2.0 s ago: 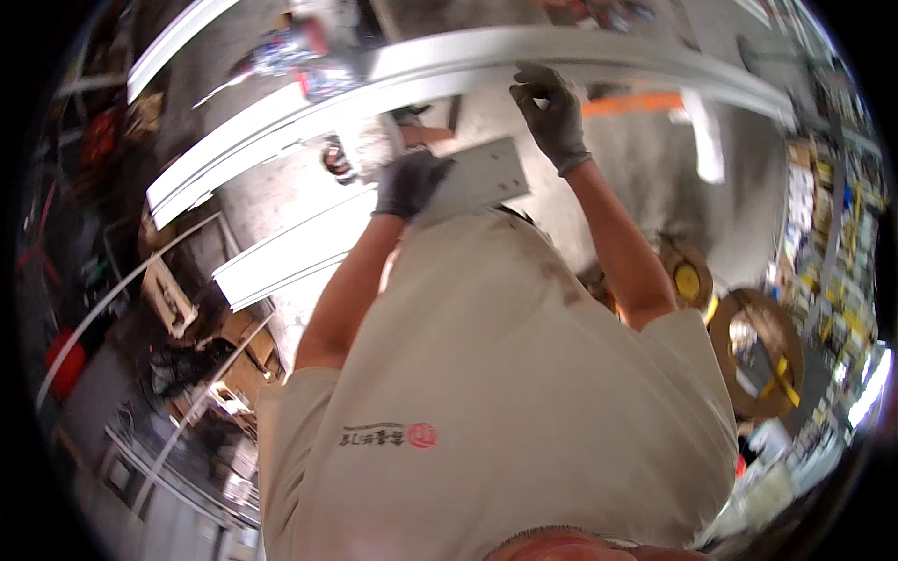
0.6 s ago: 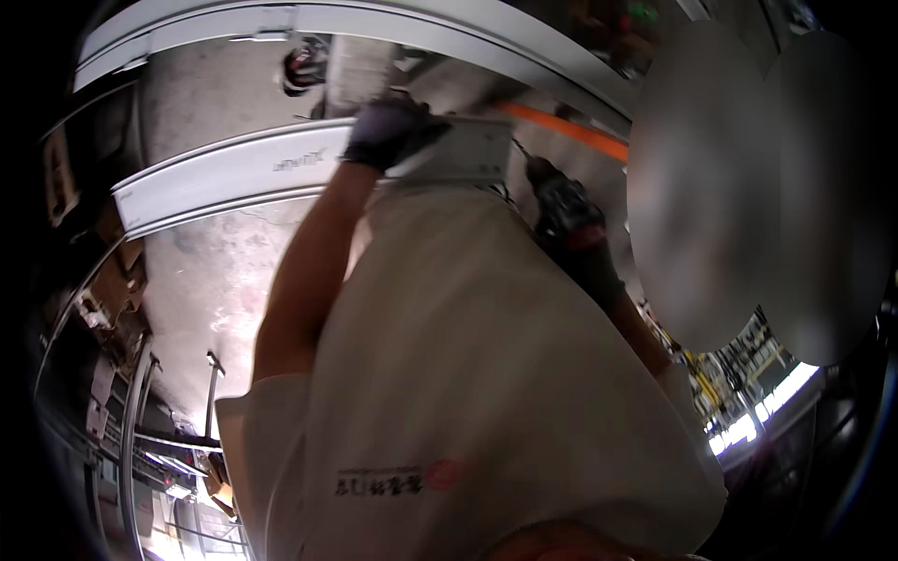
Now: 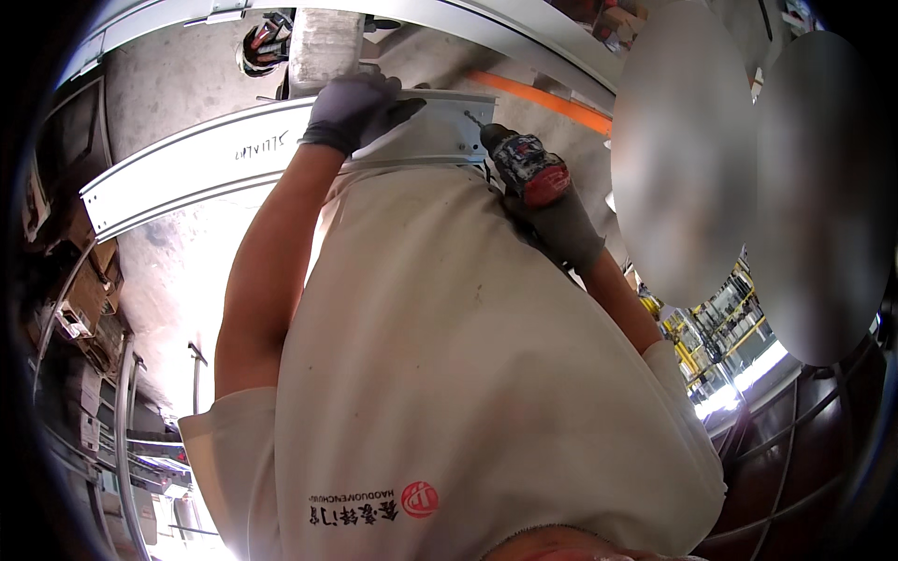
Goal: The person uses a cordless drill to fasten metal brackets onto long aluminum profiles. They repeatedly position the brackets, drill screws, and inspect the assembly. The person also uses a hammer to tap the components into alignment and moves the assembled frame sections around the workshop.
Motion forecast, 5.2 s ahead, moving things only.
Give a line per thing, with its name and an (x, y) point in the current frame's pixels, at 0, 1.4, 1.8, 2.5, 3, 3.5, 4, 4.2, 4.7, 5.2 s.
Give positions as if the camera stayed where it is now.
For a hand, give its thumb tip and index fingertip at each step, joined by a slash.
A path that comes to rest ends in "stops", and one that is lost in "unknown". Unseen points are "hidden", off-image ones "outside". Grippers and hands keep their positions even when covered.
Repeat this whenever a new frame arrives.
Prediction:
red and black cordless drill: (528, 167) (525, 157) (531, 152) (521, 160) (524, 160) (524, 158) (526, 158) (524, 157) (532, 152) (537, 150)
right hand: (506, 201)/(508, 185) (502, 188)/(508, 166) (508, 186)/(511, 165) (496, 185)/(501, 166) (500, 193)/(505, 174) (500, 195)/(506, 170) (501, 193)/(505, 162) (500, 190)/(507, 171) (508, 187)/(511, 165) (512, 184)/(521, 168)

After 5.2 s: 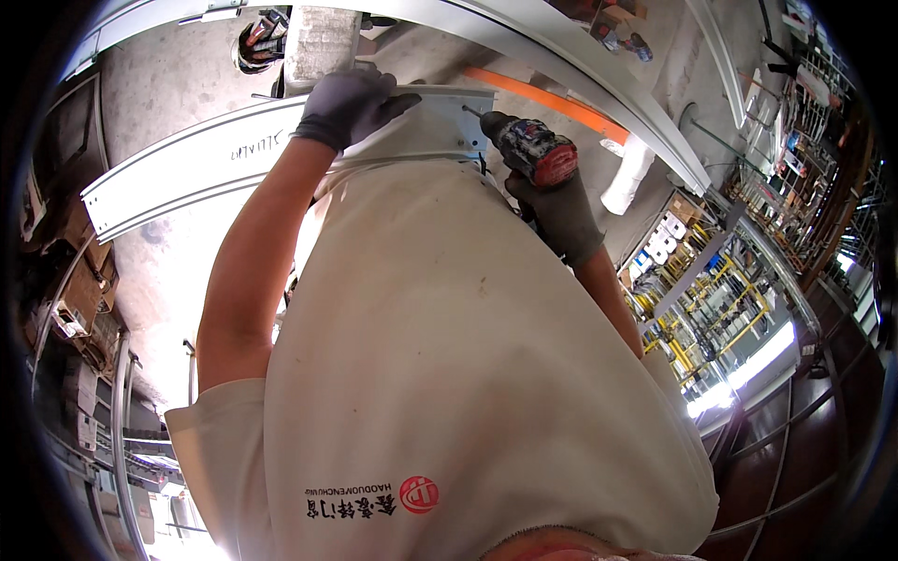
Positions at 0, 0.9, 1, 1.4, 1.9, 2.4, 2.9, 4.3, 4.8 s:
red and black cordless drill: (533, 150) (526, 154) (524, 154) (534, 145) (525, 153) (544, 153) (512, 166) (512, 160) (524, 143)
right hand: (508, 183)/(517, 167) (509, 198)/(511, 163) (508, 198)/(510, 163) (512, 183)/(518, 167) (510, 194)/(514, 168) (521, 190)/(524, 174) (496, 199)/(501, 177) (504, 190)/(503, 168) (513, 174)/(517, 156)

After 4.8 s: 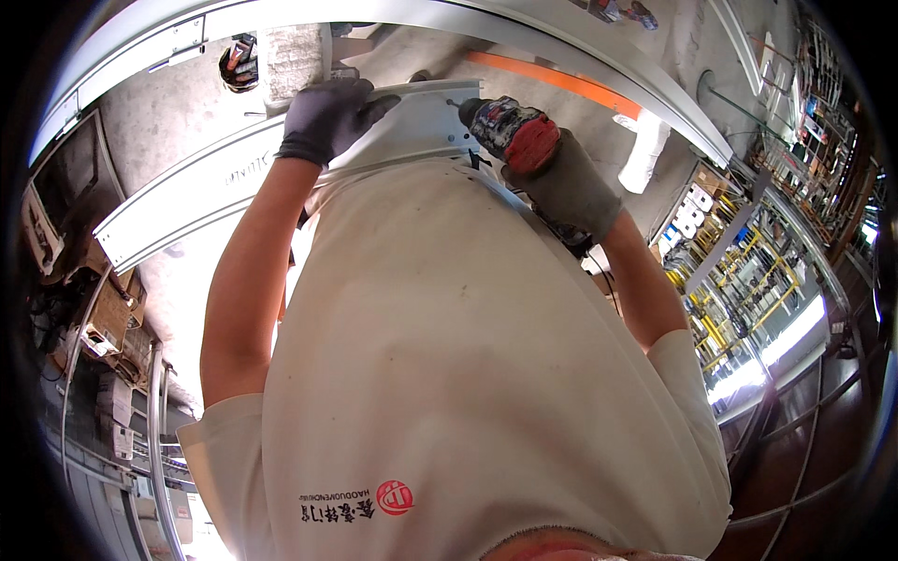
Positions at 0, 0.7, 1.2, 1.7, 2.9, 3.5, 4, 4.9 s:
right hand: (503, 168)/(507, 148) (506, 163)/(506, 142) (504, 167)/(508, 142) (502, 171)/(508, 149) (502, 184)/(508, 157) (500, 183)/(504, 166) (495, 184)/(499, 169) (487, 184)/(495, 170)

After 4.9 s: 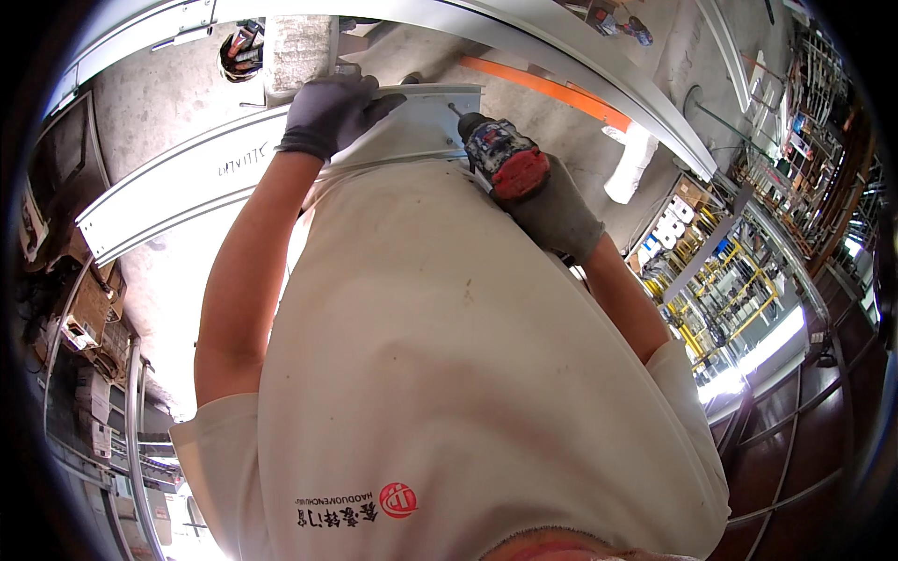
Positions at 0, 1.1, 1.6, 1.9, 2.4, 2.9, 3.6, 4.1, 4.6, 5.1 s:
red and black cordless drill: (504, 156) (505, 152) (508, 148) (510, 145) (514, 140) (518, 140) (525, 139) (524, 145) (520, 150) (513, 153)
right hand: (486, 189)/(493, 176) (488, 183)/(485, 167) (489, 185)/(497, 171) (492, 188)/(498, 172) (495, 183)/(495, 162) (495, 182)/(500, 154) (498, 177)/(508, 156) (499, 184)/(509, 162) (495, 187)/(501, 164) (493, 188)/(494, 168)

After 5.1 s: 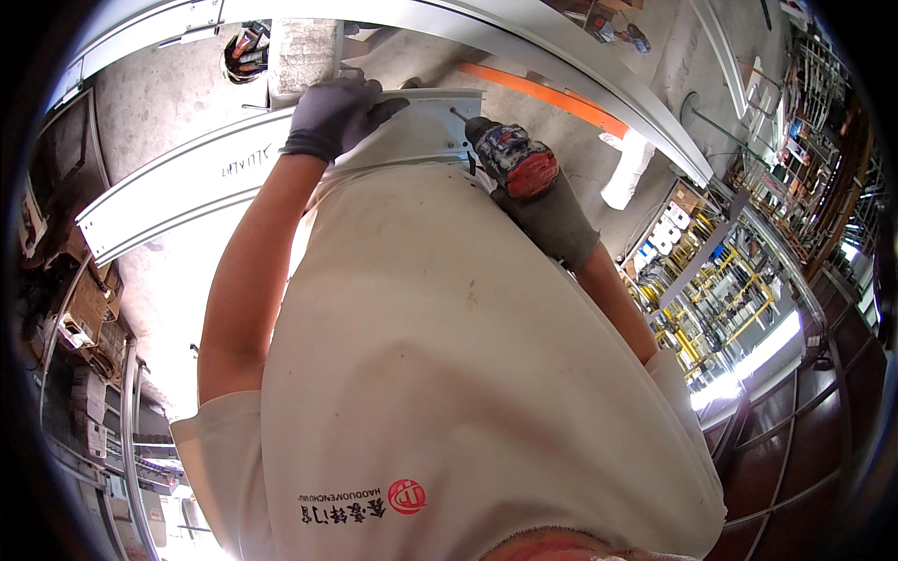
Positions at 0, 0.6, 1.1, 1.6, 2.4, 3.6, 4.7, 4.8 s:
right hand: (493, 192)/(494, 173) (488, 189)/(494, 173) (485, 187)/(489, 177) (484, 184)/(489, 176) (493, 190)/(498, 169) (502, 185)/(508, 162) (486, 189)/(490, 172) (483, 191)/(488, 175)

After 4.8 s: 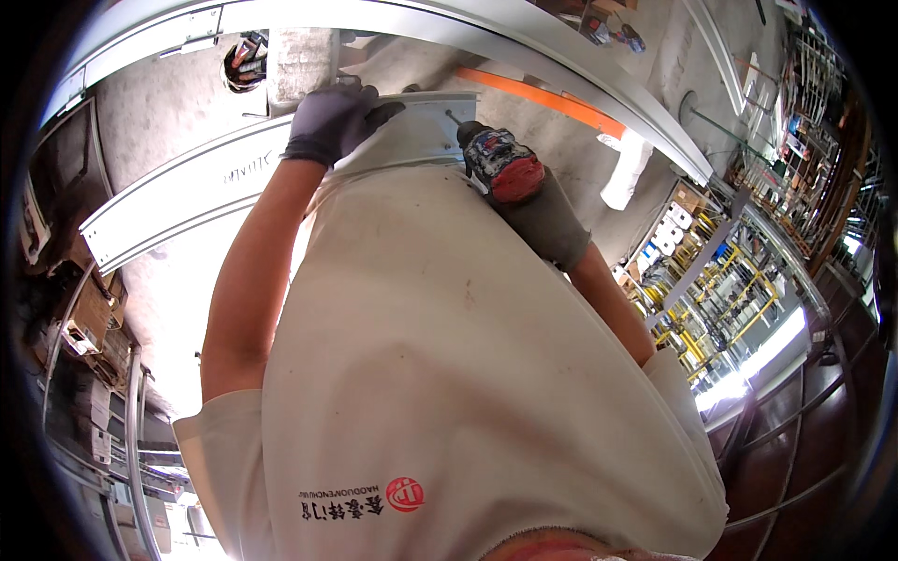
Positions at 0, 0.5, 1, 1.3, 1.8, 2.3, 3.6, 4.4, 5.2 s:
red and black cordless drill: (501, 163) (618, 166) (525, 165) (530, 141) (399, 7) outside outside outside outside
short white aluminum profile with handwriting: (271, 163) (265, 161) (256, 161) (254, 155) (240, 156) (249, 149) (246, 151) (249, 142) (251, 140)
left hand: (397, 108)/(364, 108) (392, 106)/(356, 104) (381, 104)/(357, 105) (392, 98)/(369, 91) (409, 98)/(386, 72) (412, 97)/(380, 97) (406, 96)/(382, 89) (415, 95)/(384, 90) (416, 96)/(387, 91)
right hand: (480, 193)/(485, 177) (579, 188)/(585, 158) (524, 180)/(526, 150) (554, 162)/(553, 121) (409, 67)/outside outside outside (357, 15)/outside (483, 109)/(479, 115)

